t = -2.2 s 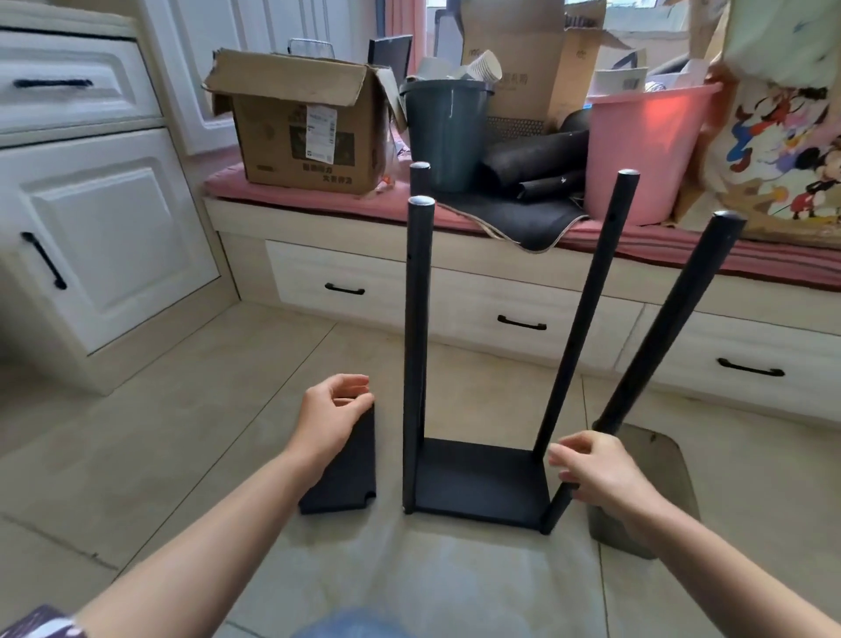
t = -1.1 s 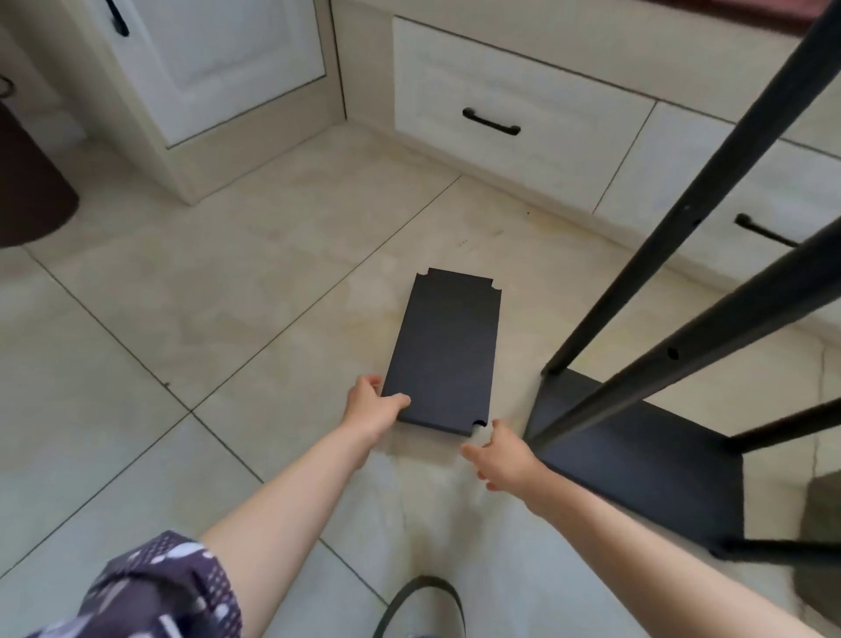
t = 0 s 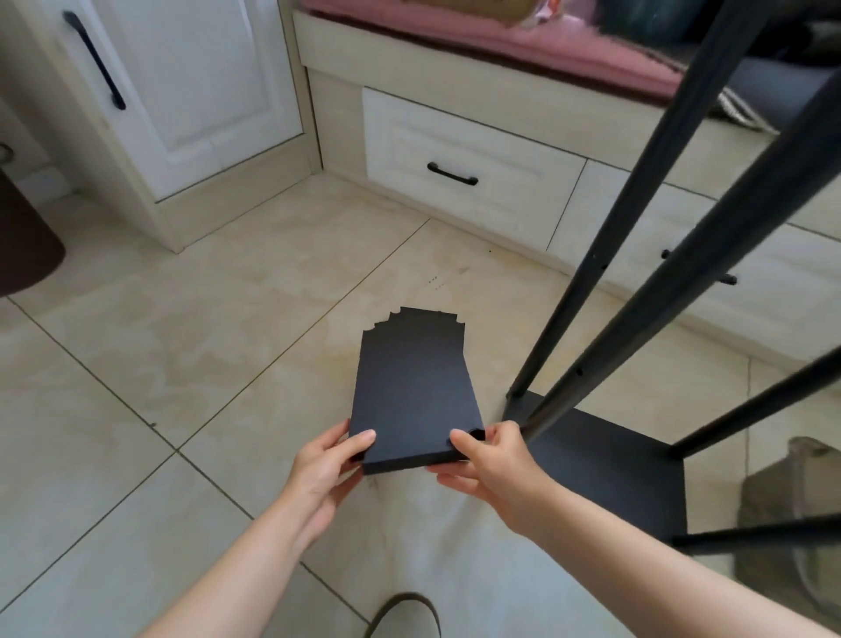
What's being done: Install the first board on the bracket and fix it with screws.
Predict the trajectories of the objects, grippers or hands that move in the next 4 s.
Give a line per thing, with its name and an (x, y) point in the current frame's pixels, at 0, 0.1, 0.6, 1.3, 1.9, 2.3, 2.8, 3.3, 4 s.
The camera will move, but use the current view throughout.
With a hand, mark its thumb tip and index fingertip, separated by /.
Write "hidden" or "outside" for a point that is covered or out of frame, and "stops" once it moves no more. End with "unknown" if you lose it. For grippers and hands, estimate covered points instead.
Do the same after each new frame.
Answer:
black notched shelf board: (415, 392) (411, 394) (419, 279) hidden hidden outside outside outside outside
left hand: (373, 437)/(369, 418) (363, 431)/(368, 421) (310, 248)/(340, 260) unknown
right hand: (451, 432)/(465, 432) (457, 429)/(476, 429) (601, 314)/(605, 313) unknown

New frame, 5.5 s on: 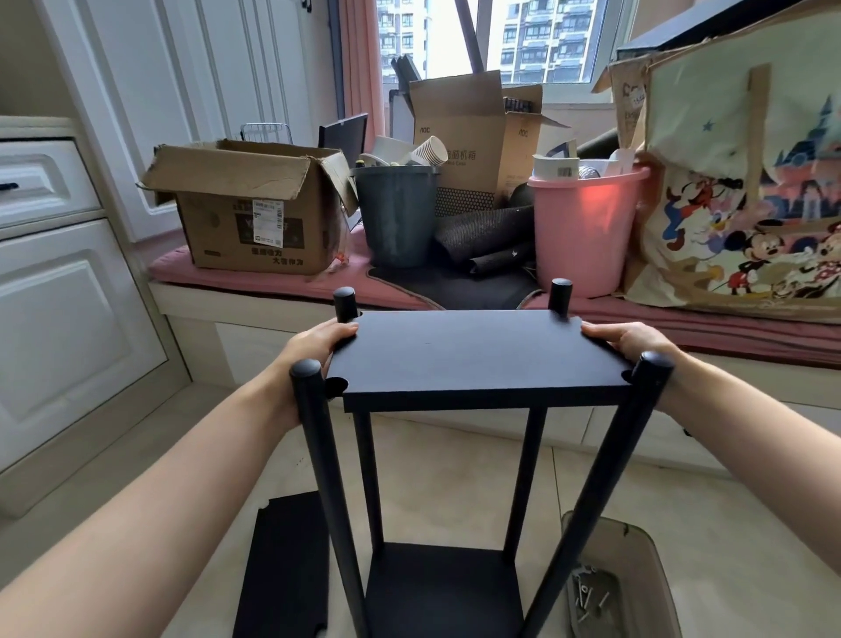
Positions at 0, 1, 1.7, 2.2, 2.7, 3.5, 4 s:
black notched shelf board: (473, 355) (467, 374) (462, 408) (458, 422) (455, 441) (454, 465) (458, 468)
left hand: (356, 327)/(368, 326) (353, 373)/(362, 375) (358, 407)/(363, 409) (361, 424)/(368, 428) (364, 441)/(370, 442) (365, 463)/(369, 460) (366, 468)/(373, 464)
right hand: (576, 329)/(565, 344) (567, 345)/(553, 361) (558, 381)/(549, 403) (552, 390)/(543, 410) (548, 413)/(540, 432) (546, 440)/(538, 461) (548, 436)/(545, 456)

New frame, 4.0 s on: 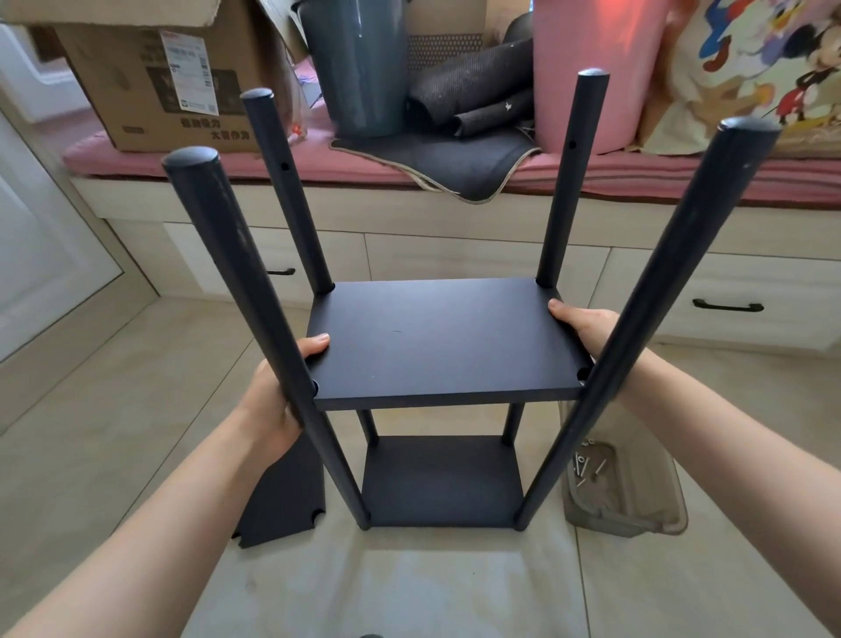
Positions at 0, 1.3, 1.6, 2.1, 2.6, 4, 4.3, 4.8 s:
black notched shelf board: (443, 339) (440, 375) (439, 376) (441, 377) (441, 381) (440, 394) (440, 398) (435, 390)
left hand: (328, 343)/(342, 344) (336, 371)/(350, 377) (334, 373)/(350, 373) (340, 350)/(353, 366) (341, 326)/(348, 321) (337, 381)/(343, 362) (342, 384)/(347, 363) (327, 368)/(339, 374)
right hand: (550, 298)/(546, 321) (539, 349)/(525, 366) (536, 352)/(522, 367) (539, 331)/(530, 332) (539, 334)/(527, 330) (578, 457)/(549, 417) (572, 461)/(553, 425) (554, 456)/(538, 420)

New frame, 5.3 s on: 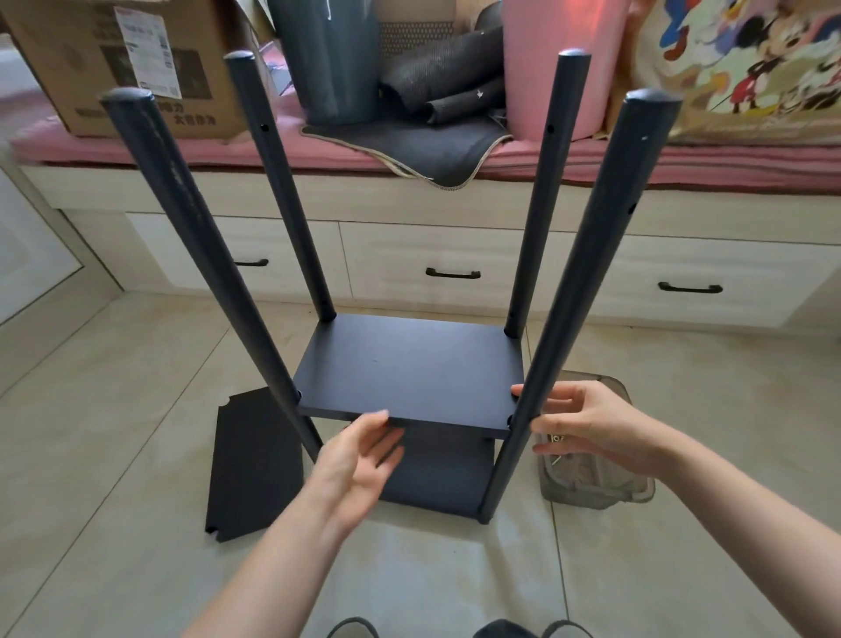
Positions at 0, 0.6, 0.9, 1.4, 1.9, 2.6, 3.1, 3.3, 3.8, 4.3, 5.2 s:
black notched shelf board: (410, 368) (411, 369) (410, 378) (413, 378) (423, 372) (423, 365) (430, 353) (426, 350) (420, 348) (417, 346) (418, 356)
black four-post rack frame with base shelf: (427, 470) (438, 470) (427, 471) (427, 471) (427, 471) (410, 464) (413, 455) (419, 453) (405, 453) (420, 462) (442, 509)
left hand: (392, 420)/(389, 414) (413, 390)/(411, 377) (405, 402)/(408, 388) (406, 400)/(410, 386) (289, 391)/(232, 391) (315, 368)/(307, 338) (320, 331)/(318, 330) (310, 334)/(257, 333) (560, 459)/(522, 351) (513, 460)/(510, 374) (436, 457)/(443, 394)
right hand: (526, 426)/(509, 393) (531, 424)/(512, 389) (537, 414)/(522, 386) (492, 385)/(487, 379) (501, 371)/(492, 370) (505, 368)/(493, 359) (508, 359)/(494, 346) (504, 360)/(494, 350) (504, 361)/(494, 357) (499, 393)/(478, 385) (450, 408)/(432, 391)

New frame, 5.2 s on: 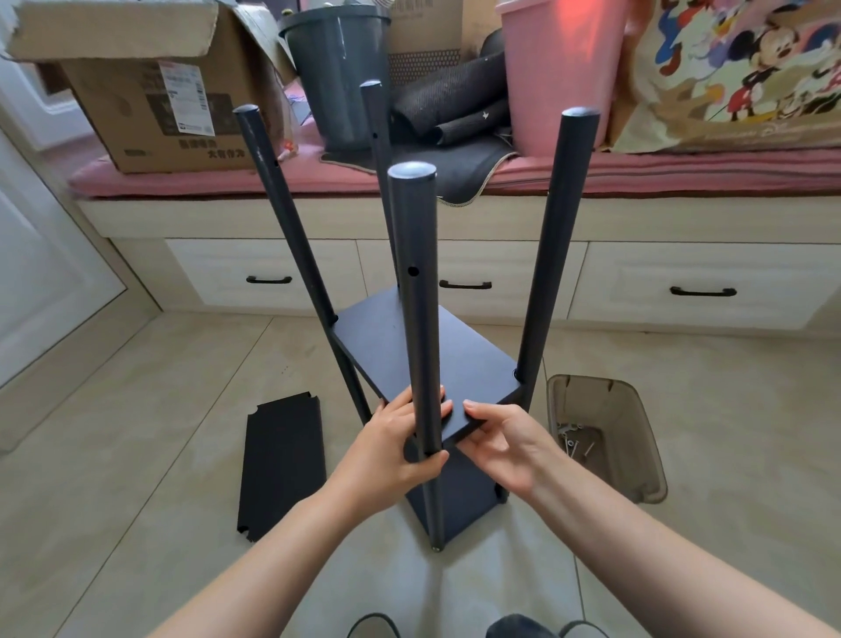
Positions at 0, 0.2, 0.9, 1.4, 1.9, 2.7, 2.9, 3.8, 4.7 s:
black notched shelf board: (427, 360) (428, 361) (430, 361) (430, 363) (429, 359) (440, 346) (431, 346) stops
black four-post rack frame with base shelf: (447, 493) (445, 494) (447, 488) (450, 483) (444, 477) (438, 466) (433, 470) (450, 479) (447, 468)
left hand: (445, 452)/(451, 395) (443, 451)/(449, 399) (446, 454)/(434, 400) (440, 455)/(417, 376) (429, 454)/(420, 387) (380, 415)/(375, 363) (371, 415)/(340, 407) (487, 426)/(480, 380) (411, 403)/(459, 366)
right hand: (457, 408)/(442, 393) (462, 397)/(447, 385) (472, 401)/(460, 389) (481, 401)/(469, 397) (540, 378)/(523, 367) (503, 391)/(489, 396) (479, 388)/(466, 398) (469, 391)/(456, 394) (465, 389)/(450, 381)

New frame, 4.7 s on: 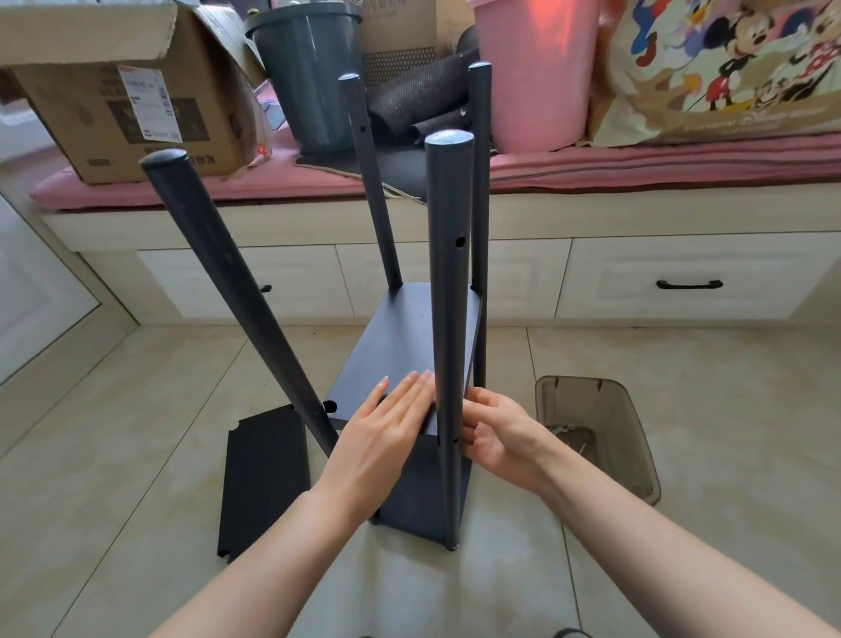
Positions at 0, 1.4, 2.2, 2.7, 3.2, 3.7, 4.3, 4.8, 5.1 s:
black four-post rack frame with base shelf: (420, 493) (413, 491) (403, 488) (404, 491) (430, 510) (451, 505) (464, 498) (461, 477) (462, 450)
left hand: (387, 418)/(437, 377) (341, 401)/(302, 359) (358, 377)/(369, 370) (362, 383)/(367, 370) (447, 445)/(410, 383) (477, 442)/(456, 385) (487, 436)/(452, 383) (466, 447)/(452, 398) (456, 436)/(445, 398)
right hand: (444, 401)/(430, 392) (446, 403)/(433, 391) (446, 412)/(442, 408) (455, 407)/(448, 406) (451, 410)/(443, 402) (462, 393)/(445, 393) (463, 385)/(445, 388) (501, 397)/(482, 398) (606, 434)/(592, 433)

